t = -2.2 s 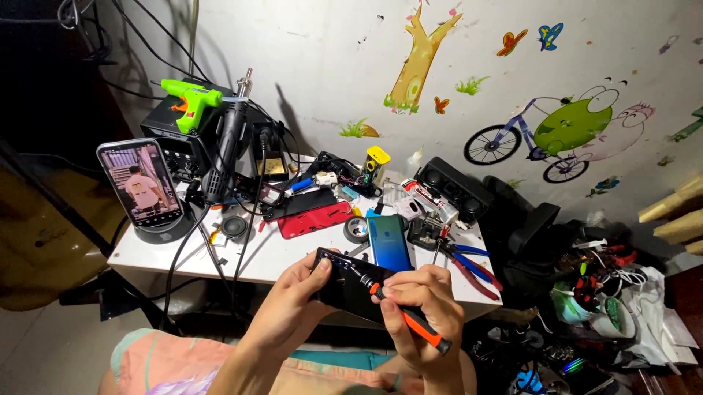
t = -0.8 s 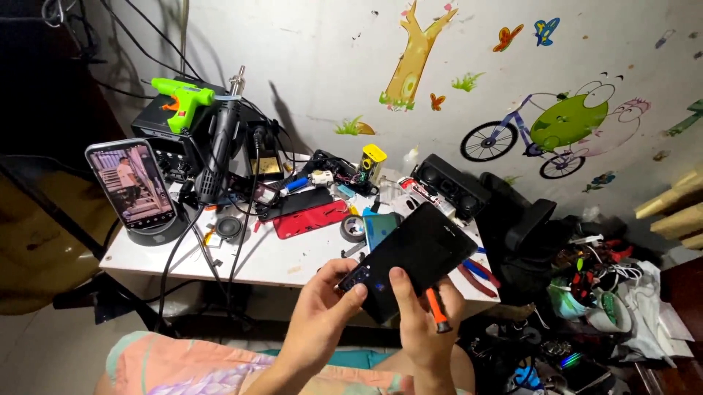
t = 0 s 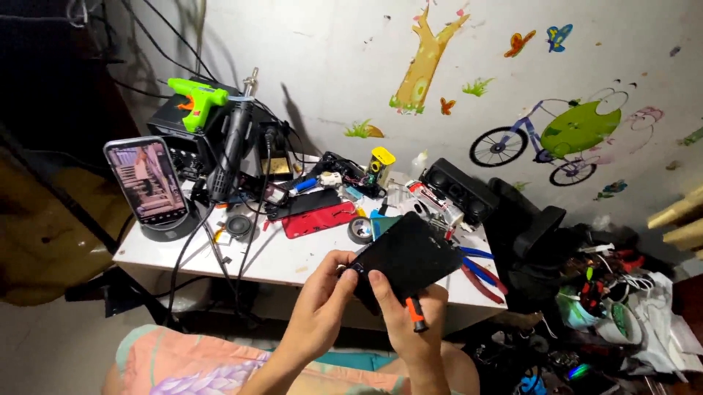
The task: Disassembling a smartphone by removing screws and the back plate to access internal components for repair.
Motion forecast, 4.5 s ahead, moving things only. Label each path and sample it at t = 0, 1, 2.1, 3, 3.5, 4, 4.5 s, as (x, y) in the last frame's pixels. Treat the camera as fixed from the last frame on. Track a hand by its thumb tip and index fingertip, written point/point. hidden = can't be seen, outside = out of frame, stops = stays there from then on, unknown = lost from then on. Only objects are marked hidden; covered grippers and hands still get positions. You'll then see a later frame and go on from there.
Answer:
dark phone back plate with camera holes: (402, 262) (376, 262) (378, 262) (381, 259) (381, 258) (383, 259) (421, 269)
orange and black screwdriver: (411, 304) (383, 309) (386, 309) (390, 309) (390, 310) (390, 312) (432, 312)
left hand: (353, 270)/(363, 270) (343, 261)/(343, 277) (345, 259)/(344, 276) (348, 264)/(348, 278) (348, 263)/(347, 280) (348, 264)/(347, 282) (360, 292)/(370, 279)
right hand: (374, 273)/(374, 269) (352, 277)/(360, 272) (354, 276)/(362, 273) (358, 277)/(361, 273) (357, 278)/(362, 276) (359, 279)/(362, 280) (404, 274)/(406, 268)

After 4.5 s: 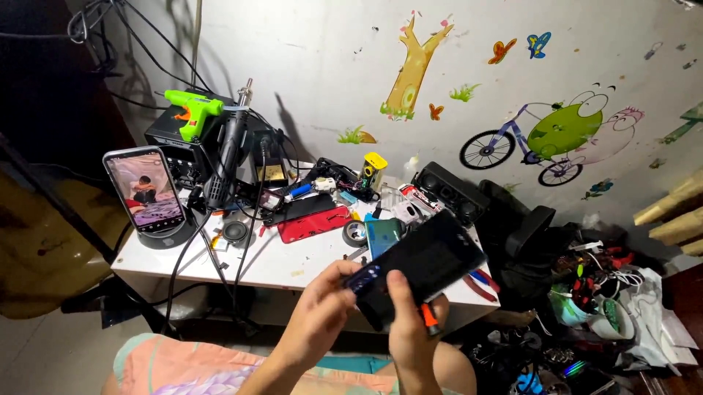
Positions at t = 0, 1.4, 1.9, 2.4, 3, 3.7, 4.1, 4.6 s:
dark phone back plate with camera holes: (413, 269) (480, 351) (478, 355) (455, 311) (404, 253) (310, 250) stops
orange and black screwdriver: (425, 311) hidden hidden (459, 316) (478, 274) (352, 293) (338, 296) (332, 299)
left hand: (354, 292)/(364, 280) (368, 382)/(377, 359) (377, 365)/(377, 347) (382, 347)/(383, 342) (359, 292)/(370, 317) (296, 288)/(310, 296) stops

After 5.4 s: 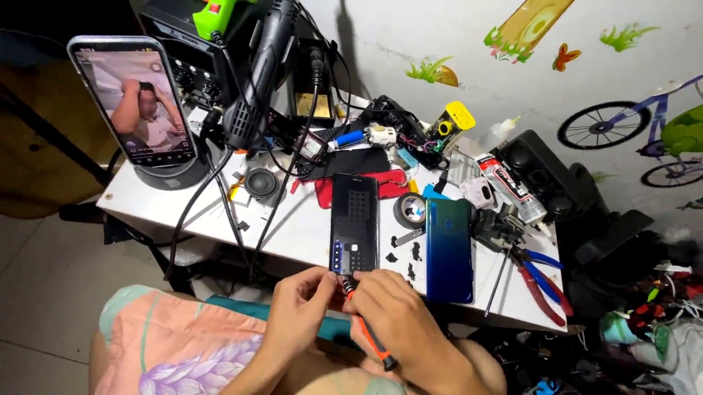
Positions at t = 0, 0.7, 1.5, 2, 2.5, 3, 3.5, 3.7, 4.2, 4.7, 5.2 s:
dark phone back plate with camera holes: (355, 224) (354, 225) (349, 223) (351, 223) (354, 219) (357, 224) (359, 222) (359, 222) (359, 222) (364, 225) (373, 238)
orange and black screwdriver: (366, 324) (371, 321) (359, 327) (357, 326) (354, 320) (364, 324) (356, 324) (354, 323) (350, 320) (384, 335) (444, 321)
left hand: (335, 274)/(342, 295) (335, 273)/(344, 292) (334, 277)/(341, 294) (334, 276)/(343, 292) (332, 278)/(337, 300) (339, 277)/(342, 224) (337, 274)/(342, 223) (337, 274)/(342, 223) (338, 275)/(343, 223) (340, 269)/(345, 232) (348, 288)/(364, 277)
right hand: (360, 310)/(353, 312) (360, 307)/(360, 312) (353, 305)/(352, 312) (347, 306)/(351, 314) (350, 305)/(345, 311) (355, 304)/(351, 308) (356, 304)/(345, 305) (356, 302)/(344, 307) (352, 299)/(341, 307) (373, 318)/(367, 315) (429, 334)/(413, 290)

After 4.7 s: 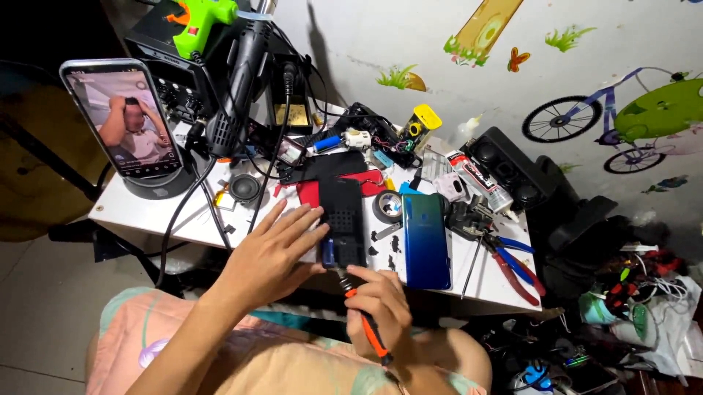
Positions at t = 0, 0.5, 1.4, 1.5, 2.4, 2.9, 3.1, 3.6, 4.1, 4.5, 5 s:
dark phone back plate with camera holes: (343, 222) (352, 233) (366, 260) (368, 272) (370, 277) (364, 277) (366, 284) (373, 287) (372, 290) (377, 292) (378, 295)
orange and black screwdriver: (365, 319) (416, 300) (467, 253) (454, 247) (430, 266) (423, 273) (426, 276) (434, 275) (432, 292) (433, 301) (434, 300)
left hand: (323, 265)/(325, 229) (332, 282)/(346, 270) (336, 200)/(337, 169) (341, 210)/(341, 178) (349, 229)/(358, 222) (346, 232)/(354, 227) (337, 228)/(359, 227) (343, 234)/(359, 228) (353, 255)/(349, 246) (356, 261)/(352, 247) (357, 267)/(347, 261)
right hand: (354, 304)/(348, 302) (401, 311)/(389, 276) (436, 234)/(437, 214) (423, 234)/(421, 218) (405, 238)/(404, 257) (399, 245)/(400, 267) (402, 248)/(403, 270) (408, 247)/(411, 271) (405, 266)/(406, 278) (407, 274)/(409, 285) (408, 276)/(409, 283)

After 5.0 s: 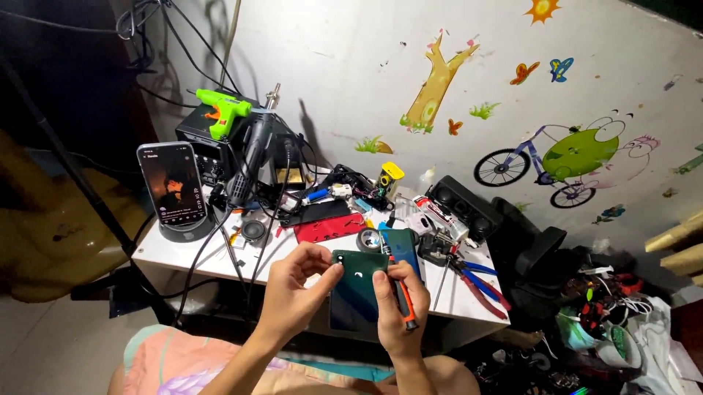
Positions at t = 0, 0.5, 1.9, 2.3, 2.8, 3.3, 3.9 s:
dark phone back plate with camera holes: (358, 291) (356, 294) (348, 293) stops
orange and black screwdriver: (401, 293) (399, 294) (361, 314) (395, 305) (390, 298) (381, 297) (390, 292)
left hand: (341, 268)/(334, 265) (339, 270)/(329, 272) (345, 282)/(357, 276) (331, 265)/(343, 274) (331, 262)/(347, 262) (344, 274)/(342, 276) (346, 274)/(356, 269)
right hand: (379, 274)/(382, 284) (379, 277)/(381, 283) (337, 311)/(347, 295) (380, 295)/(368, 283) (367, 281)/(364, 283) (366, 280)/(364, 275) (368, 279)/(369, 272)

